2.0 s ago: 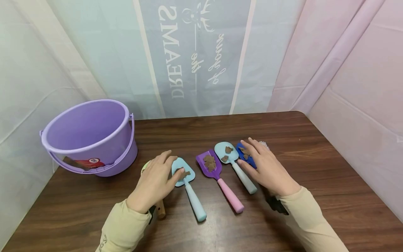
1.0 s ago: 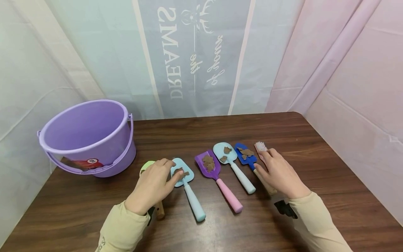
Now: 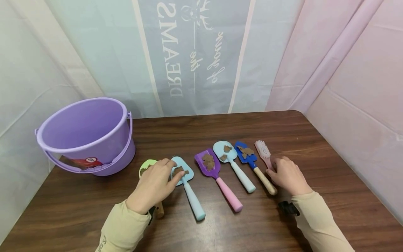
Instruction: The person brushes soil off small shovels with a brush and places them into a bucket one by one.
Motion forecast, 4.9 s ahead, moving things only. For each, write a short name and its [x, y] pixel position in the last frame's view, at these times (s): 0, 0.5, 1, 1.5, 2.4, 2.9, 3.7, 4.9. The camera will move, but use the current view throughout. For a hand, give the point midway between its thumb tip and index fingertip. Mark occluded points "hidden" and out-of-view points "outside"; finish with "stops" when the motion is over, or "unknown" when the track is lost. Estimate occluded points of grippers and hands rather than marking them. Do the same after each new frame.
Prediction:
pink scrub brush: [268, 160] [268, 160] [269, 160] [273, 158] [270, 155] [268, 150] [265, 149] [263, 148]
left hand: [181, 173] [181, 174] [180, 174] [179, 173] [160, 179] [153, 187] [156, 196] [152, 197]
right hand: [276, 174] [278, 175] [279, 174] [282, 172] [282, 171] [279, 163] [276, 161] [275, 158]

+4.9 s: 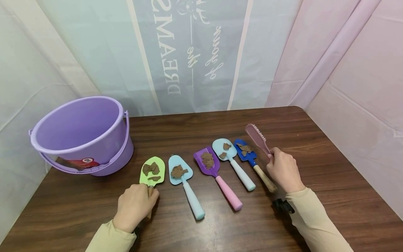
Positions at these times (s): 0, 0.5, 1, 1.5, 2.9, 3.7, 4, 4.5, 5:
green shovel with wooden handle: [151, 183] [153, 180] [163, 177] [171, 175] [181, 178] [188, 181] [189, 182] [192, 184] [194, 187]
pink scrub brush: [263, 146] [262, 144] [260, 143] [257, 143] [232, 155] [224, 162] [218, 170] [213, 176] [212, 176]
left hand: [151, 198] [154, 198] [161, 195] [168, 192] [178, 193] [183, 197] [186, 198] [189, 201] [191, 205]
right hand: [275, 156] [274, 155] [271, 153] [269, 153] [245, 167] [237, 175] [231, 181] [227, 187] [226, 188]

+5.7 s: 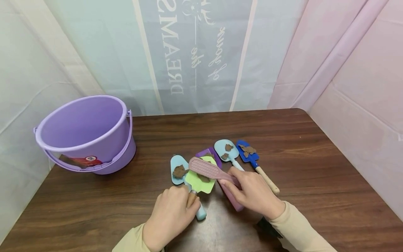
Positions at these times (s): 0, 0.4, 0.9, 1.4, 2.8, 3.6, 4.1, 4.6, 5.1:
pink scrub brush: [217, 174] [224, 165] [229, 160] [230, 157] [218, 177] [230, 161] [217, 183] [221, 174] [230, 162]
right hand: [230, 184] [237, 178] [242, 173] [244, 172] [232, 188] [242, 174] [232, 193] [235, 186] [242, 173]

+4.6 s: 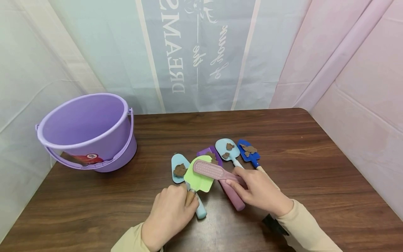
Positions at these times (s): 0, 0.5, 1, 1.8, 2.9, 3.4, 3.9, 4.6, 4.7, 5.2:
pink scrub brush: [222, 174] [231, 161] [226, 165] [217, 185] [232, 163] [225, 177] [217, 187] [220, 182] [221, 180] [226, 170]
right hand: [236, 186] [243, 173] [240, 178] [231, 194] [243, 174] [237, 185] [230, 197] [231, 192] [232, 189] [236, 181]

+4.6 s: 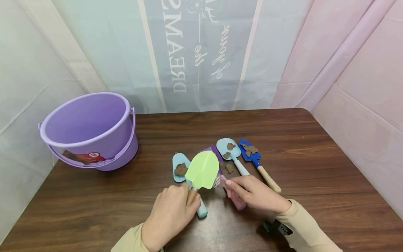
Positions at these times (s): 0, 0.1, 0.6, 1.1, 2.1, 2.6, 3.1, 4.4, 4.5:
green shovel with wooden handle: [196, 185] [196, 185] [197, 186] [198, 186] [198, 182] [198, 185] [198, 188] [151, 157] [144, 153]
pink scrub brush: [220, 181] [222, 179] [227, 170] [231, 162] [219, 185] [227, 171] [232, 160] stops
left hand: [193, 202] [193, 202] [193, 203] [194, 203] [196, 200] [195, 204] [194, 205] [145, 176] [139, 173]
right hand: [232, 192] [233, 189] [236, 181] [240, 175] [232, 195] [237, 182] [241, 173] stops

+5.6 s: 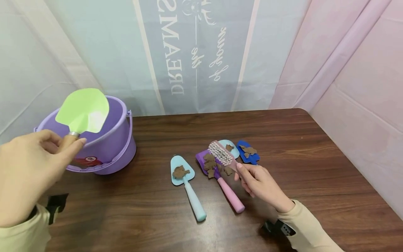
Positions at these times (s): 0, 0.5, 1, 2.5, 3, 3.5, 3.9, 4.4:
green shovel with wooden handle: [77, 128] [66, 118] [78, 118] hidden hidden hidden hidden hidden
left hand: [73, 145] [56, 132] [73, 129] unknown

